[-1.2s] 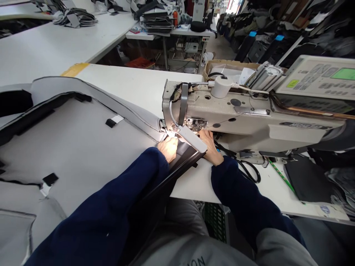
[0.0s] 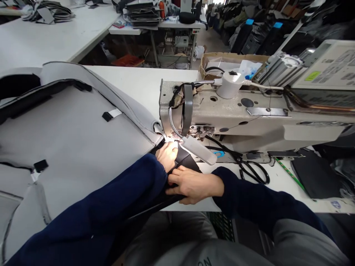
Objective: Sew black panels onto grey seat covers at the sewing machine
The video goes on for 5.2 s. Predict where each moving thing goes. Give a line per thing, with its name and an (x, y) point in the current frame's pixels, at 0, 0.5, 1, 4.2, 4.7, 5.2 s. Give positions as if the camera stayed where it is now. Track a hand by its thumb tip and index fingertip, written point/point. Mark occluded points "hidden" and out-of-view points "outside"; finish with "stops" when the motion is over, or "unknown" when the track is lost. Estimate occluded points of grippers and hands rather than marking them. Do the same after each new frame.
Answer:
grey seat cover with black panel: (69, 155) (70, 157) (84, 156) (101, 125) stops
left hand: (172, 154)/(176, 155) (164, 152)/(169, 147) (171, 159)/(172, 159) (168, 152)/(169, 153) (166, 147)/(172, 143) (166, 149)/(168, 149)
right hand: (180, 204)/(166, 193) (166, 208)/(153, 200) (174, 215)/(168, 202) unknown

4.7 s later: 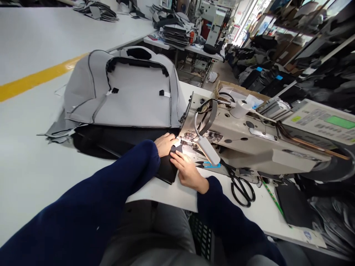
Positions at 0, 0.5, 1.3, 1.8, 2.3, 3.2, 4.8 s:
grey seat cover with black panel: (126, 112) (124, 113) (126, 113) (111, 124) (111, 122) (100, 129) (107, 130)
left hand: (172, 146)/(177, 144) (171, 148)/(173, 148) (168, 142)/(176, 142) (157, 151)/(168, 146) (168, 144)/(176, 141) (170, 150)/(177, 146) (176, 149)/(181, 147)
right hand: (180, 172)/(168, 162) (175, 161)/(167, 155) (174, 160)/(168, 152) (172, 166)/(164, 162) (179, 160)/(171, 151) (202, 149)/(200, 150) unknown

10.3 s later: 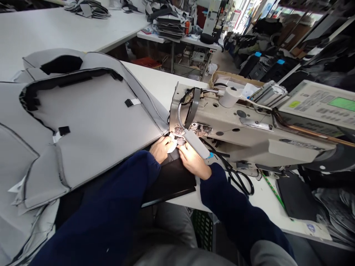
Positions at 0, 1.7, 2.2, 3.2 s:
grey seat cover with black panel: (92, 137) (101, 120) (95, 126) (103, 120)

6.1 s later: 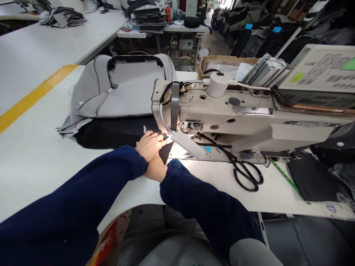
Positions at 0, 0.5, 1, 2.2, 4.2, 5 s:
grey seat cover with black panel: (122, 102) (123, 101) (123, 102) (121, 101) (124, 96) (112, 111)
left hand: (163, 147)/(168, 146) (167, 147)/(170, 148) (152, 158)/(162, 144) (160, 157)/(168, 158) unknown

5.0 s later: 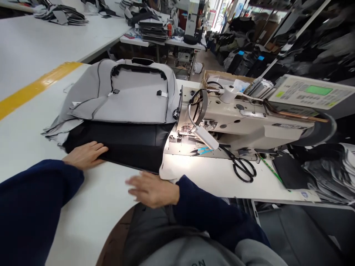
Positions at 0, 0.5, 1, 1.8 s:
grey seat cover with black panel: (126, 109) (95, 148) outside outside
left hand: (108, 157)/(106, 153) (45, 219)/(41, 222) unknown
right hand: (140, 200)/(133, 190) (160, 170)/(154, 157) (115, 193)/(120, 192) (147, 181)/(150, 183)

